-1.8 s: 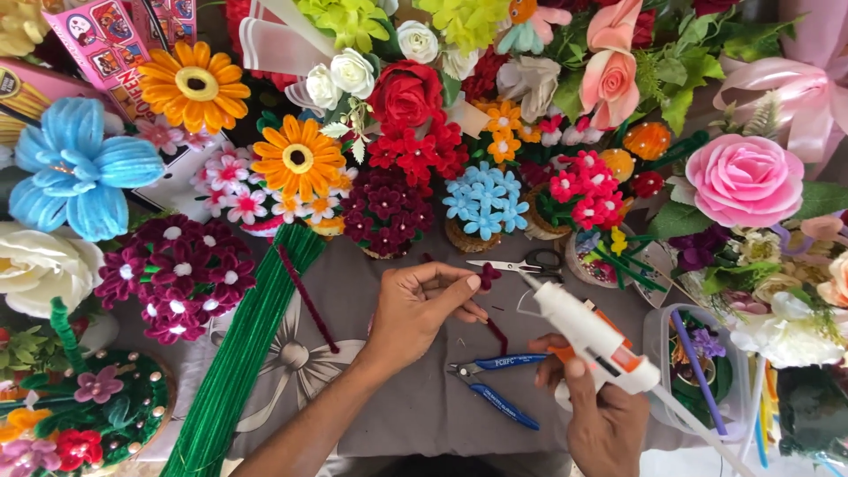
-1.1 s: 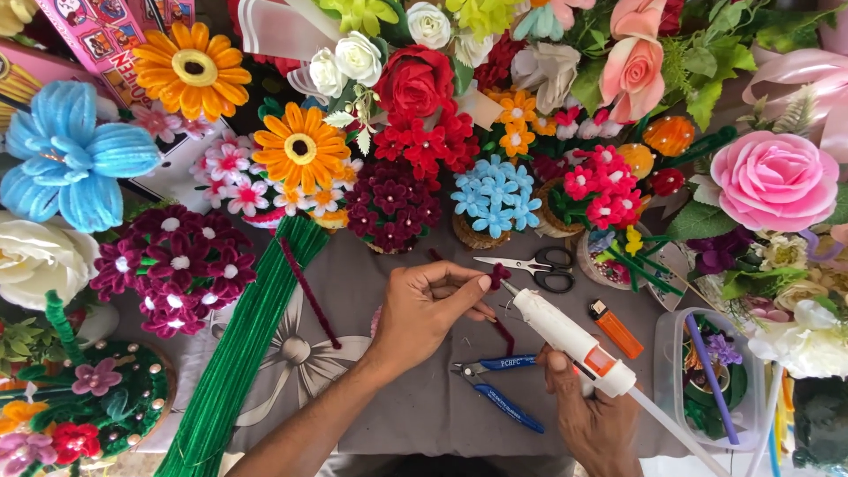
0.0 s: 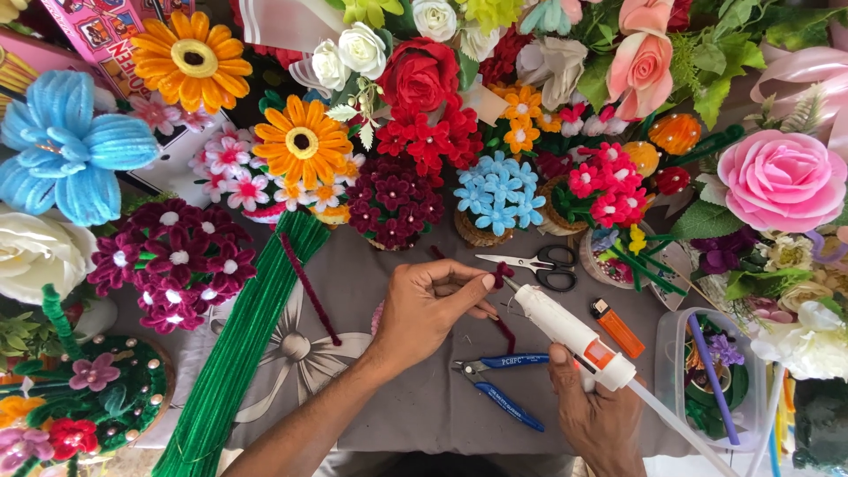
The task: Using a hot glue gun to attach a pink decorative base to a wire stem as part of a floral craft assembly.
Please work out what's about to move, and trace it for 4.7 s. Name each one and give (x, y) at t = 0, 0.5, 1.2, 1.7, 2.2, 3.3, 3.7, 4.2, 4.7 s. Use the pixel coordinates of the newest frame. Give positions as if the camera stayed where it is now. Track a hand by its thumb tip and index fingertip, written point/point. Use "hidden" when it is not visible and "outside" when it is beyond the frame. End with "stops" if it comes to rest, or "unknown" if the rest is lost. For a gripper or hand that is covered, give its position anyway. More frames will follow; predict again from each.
white hot glue gun: (572, 338) (571, 337) (570, 336) (602, 332) (583, 310) (549, 296) (541, 291) stops
small maroon pipe-cleaner flower: (502, 274) (502, 273) (501, 272) (488, 260) (484, 258) (492, 265) (492, 266) (496, 268) (501, 276)
left hand: (491, 284)/(495, 282) (491, 282)/(495, 281) (491, 283)/(494, 281) (478, 271)/(483, 266) (469, 268)/(477, 265) (482, 275)/(482, 272) (479, 275)/(484, 272) (482, 275)/(488, 275) (487, 283)/(493, 280)
right hand: (554, 355)/(566, 344) (552, 357)/(563, 350) (552, 353)/(561, 354) (580, 341)/(569, 348) (560, 319)/(556, 365) (545, 299)/(553, 356) (579, 319)/(573, 368) (582, 364)/(578, 342) (585, 353)/(584, 340)

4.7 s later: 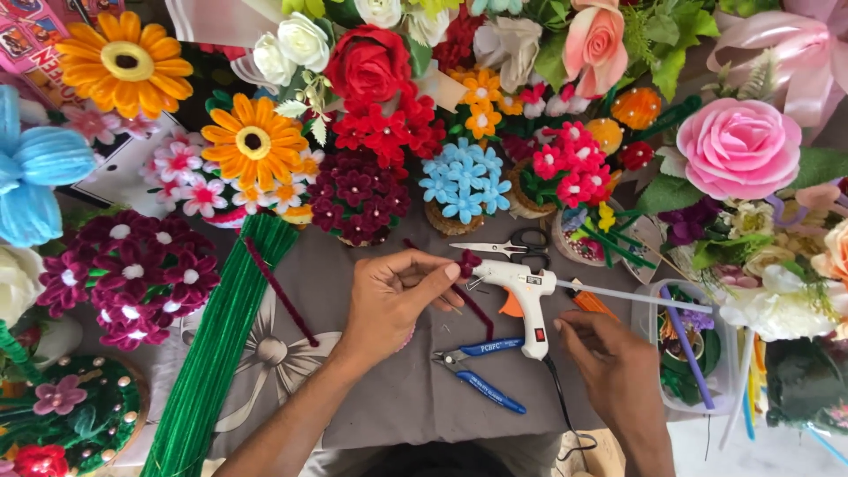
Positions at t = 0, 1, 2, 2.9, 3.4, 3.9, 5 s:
small maroon pipe-cleaner flower: (468, 264) (471, 266) (475, 271) (477, 277) stops
left hand: (453, 272)/(460, 268) (458, 275)/(463, 275) (464, 280)/(470, 277) (465, 283)/(471, 286) stops
right hand: (560, 332)/(559, 319) (489, 306)/(507, 295) (477, 293)/(486, 280) stops

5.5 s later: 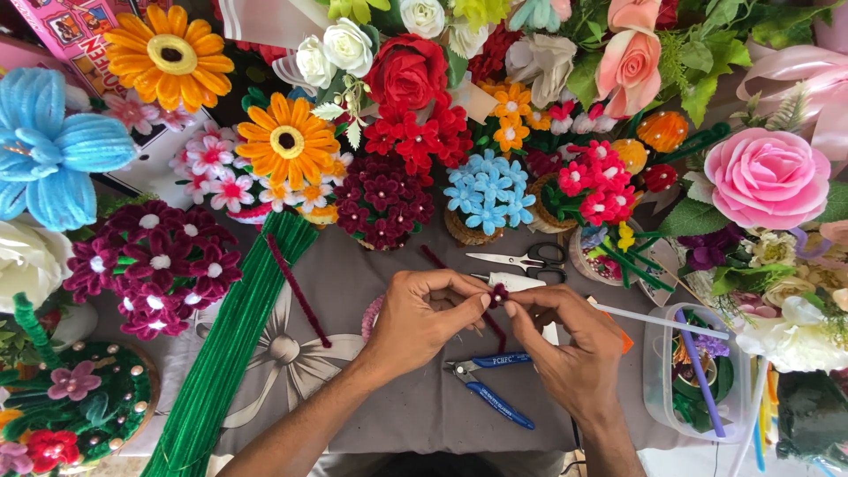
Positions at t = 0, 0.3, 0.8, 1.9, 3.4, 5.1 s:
right hand: (510, 306)/(512, 298) (510, 306)/(509, 279) (502, 310)/(500, 298) (506, 307)/(498, 299) (514, 303)/(500, 299) (580, 357)/(587, 354)

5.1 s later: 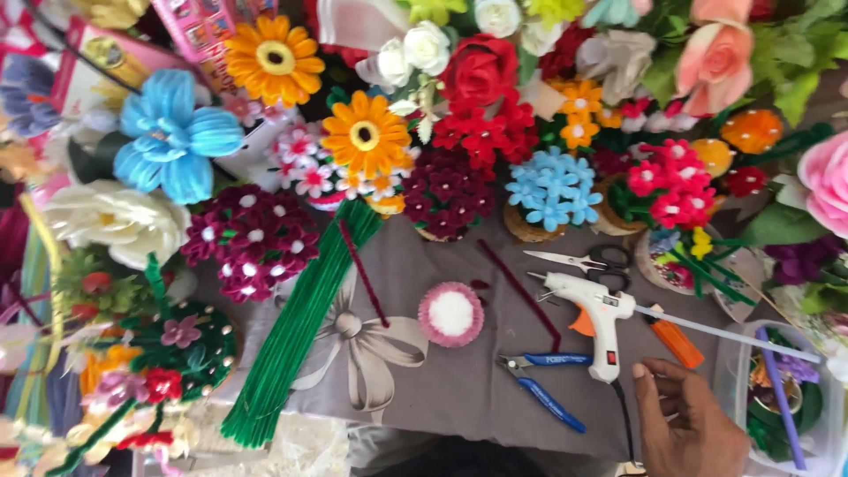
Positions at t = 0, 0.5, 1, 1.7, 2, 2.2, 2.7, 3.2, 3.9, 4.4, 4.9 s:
straight maroon pipe cleaner: (363, 273) (363, 273) (360, 271) (432, 354) (451, 361) (447, 358) (434, 374) (441, 370) (447, 363) (441, 351) (426, 358)
right hand: (639, 367)/(647, 365) (422, 391)/(430, 369) (385, 326)/(391, 320) (473, 389)/(477, 389) (489, 395)/(493, 389) (488, 395)/(488, 381) (476, 423)/(481, 415) (491, 417)/(494, 408) (501, 409)/(497, 394) (495, 405)/(496, 398) (476, 419)/(484, 422)

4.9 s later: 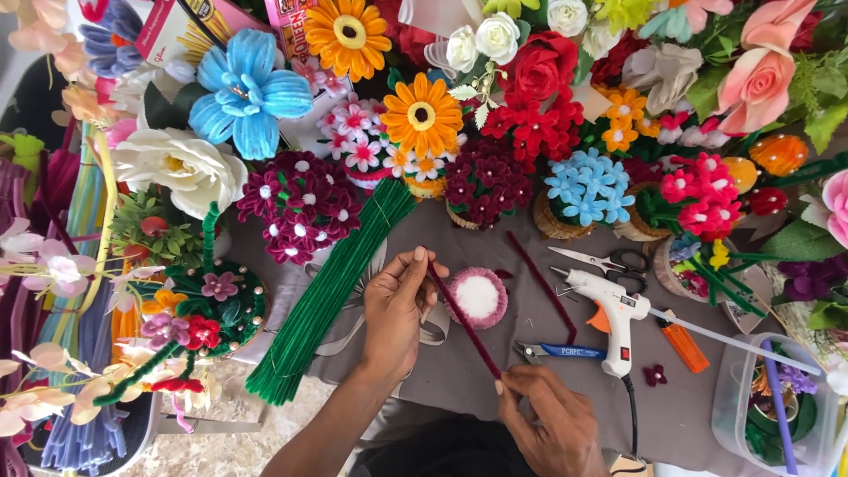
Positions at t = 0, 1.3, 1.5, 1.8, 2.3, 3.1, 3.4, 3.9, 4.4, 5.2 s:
straight maroon pipe cleaner: (464, 321) (455, 325) (452, 325) (450, 323) (459, 326) (454, 329) (448, 332) (450, 332) (485, 357) (480, 324)
left hand: (421, 253)/(434, 261) (407, 251)/(416, 257) (404, 251)/(414, 256) (400, 247)/(409, 253) (404, 255)/(421, 260) (405, 255)/(419, 262) (400, 254)/(413, 261) (404, 258)/(418, 264) (435, 297)/(449, 297) (455, 287)/(460, 271)
right hand: (500, 386)/(508, 389) (498, 392)/(503, 400) (497, 393)/(501, 403) (496, 392)/(502, 404) (504, 390)/(508, 397) (488, 397)/(494, 409) (486, 402)/(492, 416) (488, 404)/(493, 409) (555, 364)/(549, 362) (513, 294)/(506, 276)

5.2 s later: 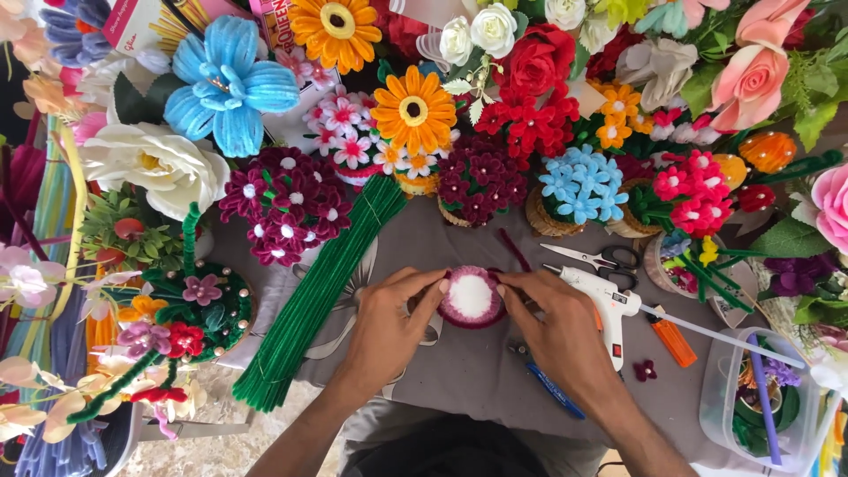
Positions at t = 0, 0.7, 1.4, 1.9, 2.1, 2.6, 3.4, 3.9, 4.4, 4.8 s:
straight maroon pipe cleaner: (472, 325) (470, 323) (455, 327) (450, 326) (450, 329) (449, 328) (443, 329) (442, 325) (441, 332) (438, 337)
left hand: (447, 288)/(451, 271) (448, 283)/(462, 274) (424, 262)/(431, 259) (424, 263)/(436, 255) (415, 257)/(429, 251) (412, 248)/(425, 246) (407, 242)/(418, 238) (404, 242)/(416, 238) (400, 238)/(410, 234) (396, 234)/(404, 230)
right hand: (504, 293)/(497, 275) (499, 287)/(483, 276) (509, 344)/(510, 346) (483, 393)/(481, 399) (477, 399)/(477, 414) (481, 405)/(485, 425) (470, 405)/(478, 429) (471, 405)/(478, 430) (469, 413)/(478, 440) (471, 425)/(482, 453)

